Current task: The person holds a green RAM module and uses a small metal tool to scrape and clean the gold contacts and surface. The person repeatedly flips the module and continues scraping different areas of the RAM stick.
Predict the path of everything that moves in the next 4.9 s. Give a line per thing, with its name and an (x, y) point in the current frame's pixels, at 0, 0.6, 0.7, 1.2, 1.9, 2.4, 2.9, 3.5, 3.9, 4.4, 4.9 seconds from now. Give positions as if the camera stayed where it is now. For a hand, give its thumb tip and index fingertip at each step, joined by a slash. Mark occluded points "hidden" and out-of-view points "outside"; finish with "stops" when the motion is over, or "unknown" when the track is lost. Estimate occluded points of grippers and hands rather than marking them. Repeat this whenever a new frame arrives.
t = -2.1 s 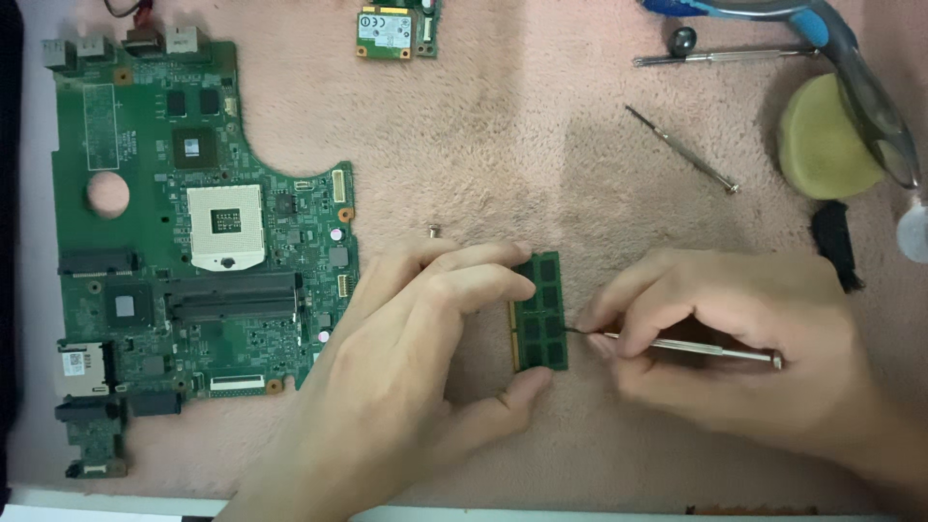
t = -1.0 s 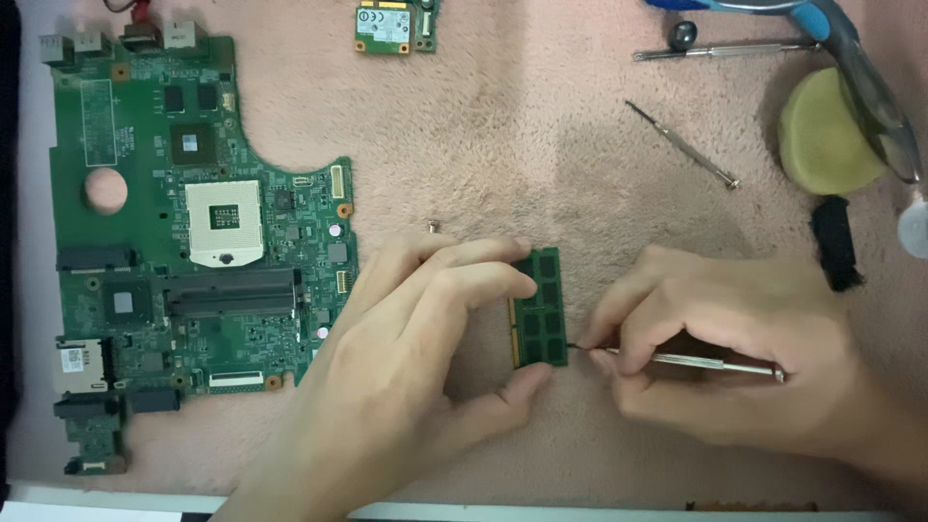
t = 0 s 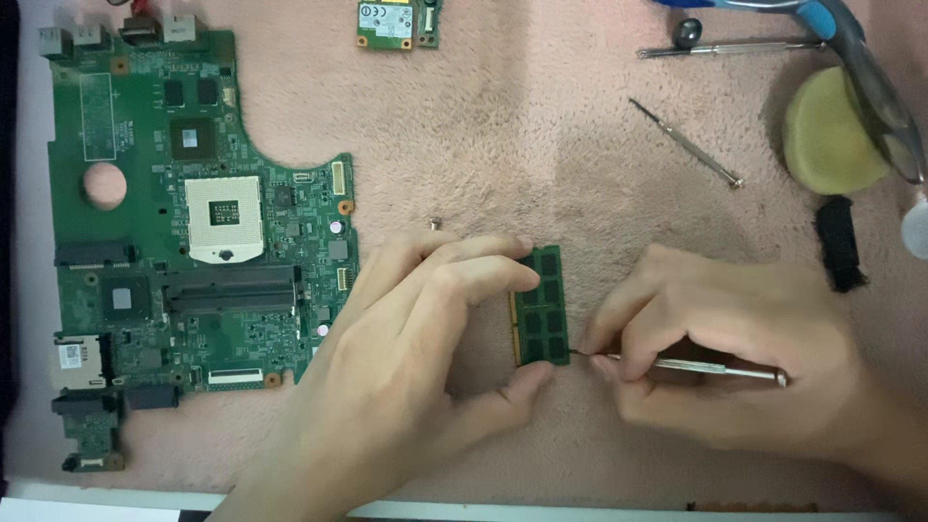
green RAM module: (541, 306) (535, 305) (532, 296) (539, 315) (550, 336) (550, 334) (556, 337) (539, 341) (517, 345) (652, 518) hidden
small silver precision screwdriver: (680, 365) (686, 359) (690, 346) (684, 320) (692, 304) (687, 305) (710, 299) (699, 437) (823, 504) outside hidden
left hand: (546, 367)/(522, 277) (544, 367)/(518, 275) (546, 357)/(510, 267) (531, 381)/(527, 281) (539, 402)/(543, 303) (541, 402)/(538, 305) (546, 398)/(544, 314) (528, 339)/(517, 329) (514, 324)/(523, 327) outside/(750, 458) unknown
right hand: (591, 375)/(636, 394) (609, 378)/(636, 386) (614, 363)/(643, 371) (613, 338)/(642, 341) (617, 316)/(647, 318) (610, 323)/(645, 327) (628, 313)/(670, 314) (622, 433)/(671, 452) (717, 485)/(773, 515) outside outside

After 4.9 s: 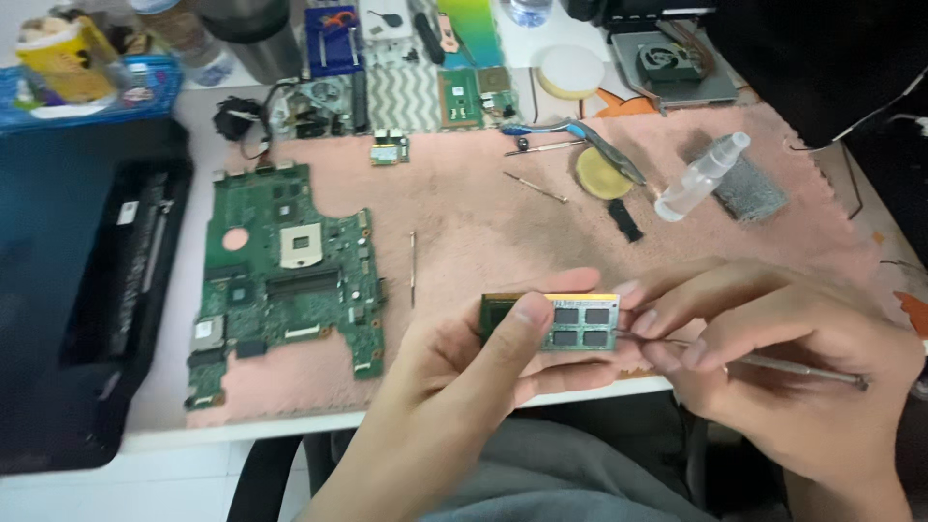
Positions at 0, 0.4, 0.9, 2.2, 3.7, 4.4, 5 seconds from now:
green RAM module: (551, 322) (541, 329) (531, 304) (550, 291) (569, 348) (571, 353) (573, 358)
small silver precision screwdriver: (745, 358) (735, 355) (704, 331) (709, 296) (725, 369) (697, 365) (701, 369)
left hand: (534, 300)/(598, 274) (526, 311)/(608, 291) (518, 288)/(580, 272) (500, 255)/(576, 268) (574, 447)/(532, 222) (590, 442)/(519, 220) (589, 452)/(527, 227)
right hand: (661, 364)/(685, 364) (649, 363)/(678, 359) (618, 339)/(655, 339) (634, 315)/(662, 317) (627, 377)/(646, 365) (611, 384)/(638, 377) (622, 381)/(644, 379)

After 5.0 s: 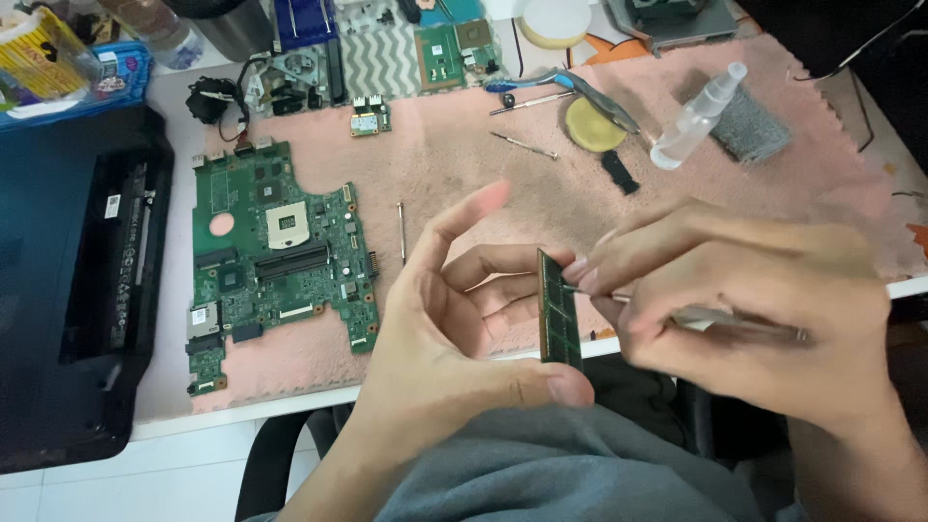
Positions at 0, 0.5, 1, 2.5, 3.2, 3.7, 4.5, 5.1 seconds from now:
green RAM module: (558, 310) (534, 311) (527, 317) (512, 308) (512, 309) (517, 320) (531, 320) (540, 298)
small silver precision screwdriver: (686, 312) (712, 306) (711, 302) (658, 297) (664, 300) (657, 313) stops
left hand: (574, 397)/(511, 185) (512, 369)/(506, 178) (454, 356)/(534, 198) (435, 317)/(548, 233) (434, 315)/(550, 237) (445, 298)/(560, 253) (469, 281)/(575, 253) (521, 313)/(534, 224)
right hand: (607, 329)/(630, 327) (622, 326)/(663, 329) (618, 327)/(667, 308) (601, 308)/(662, 285) (603, 316)/(658, 310) (602, 333)/(665, 327) (587, 333)/(651, 337) (602, 328)/(654, 342)

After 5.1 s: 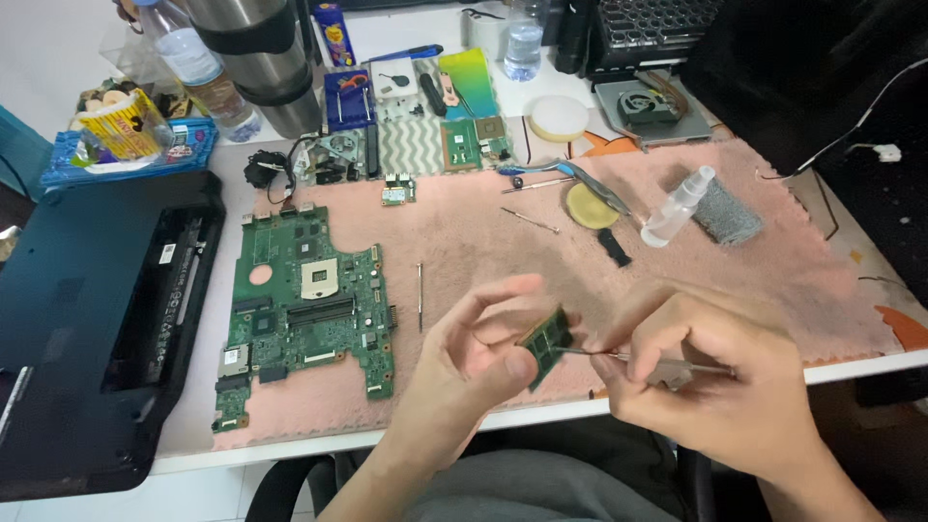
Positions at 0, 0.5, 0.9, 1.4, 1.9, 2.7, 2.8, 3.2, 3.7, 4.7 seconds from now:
green RAM module: (545, 348) (552, 344) (546, 340) (550, 340) (522, 322) (523, 329) (524, 329) (524, 329) (526, 320) (539, 318)
small silver precision screwdriver: (647, 360) (644, 363) (634, 363) (634, 364) (665, 355) (644, 351) (640, 356) (640, 350) (658, 351) (655, 348)
left hand: (530, 358)/(540, 285) (565, 401)/(527, 277) (567, 396)/(514, 276) (566, 397)/(516, 275) (468, 318)/(528, 265) (491, 346)/(526, 265) (491, 349)/(524, 264) (502, 349)/(522, 265) (515, 361)/(512, 255) (527, 380)/(521, 263)
right hand: (598, 376)/(641, 388) (592, 356)/(635, 382) (589, 358)/(630, 383) (577, 361)/(623, 382) (605, 344)/(661, 357) (594, 339)/(634, 359) (587, 348)/(628, 364) (585, 338)/(626, 359) (605, 344)/(650, 355) (595, 345)/(640, 363)

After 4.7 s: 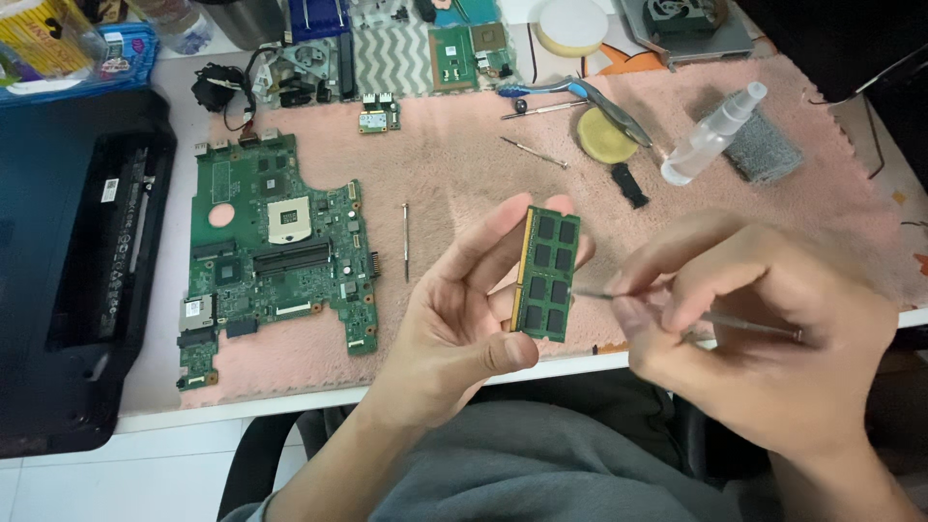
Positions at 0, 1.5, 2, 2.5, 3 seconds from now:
green RAM module: (547, 274) (549, 297) (543, 307) (558, 343) (559, 351)
small silver precision screwdriver: (690, 313) (683, 329) (673, 332) (669, 358) (665, 355)
left hand: (530, 351)/(525, 204) (504, 339)/(559, 232) (494, 333)/(568, 252) (502, 327)/(599, 335) (517, 297)/(595, 367)
right hand: (613, 306)/(671, 331) (616, 330)/(673, 347) (606, 336)/(669, 349) (596, 356)/(661, 374) (598, 350)/(659, 374)

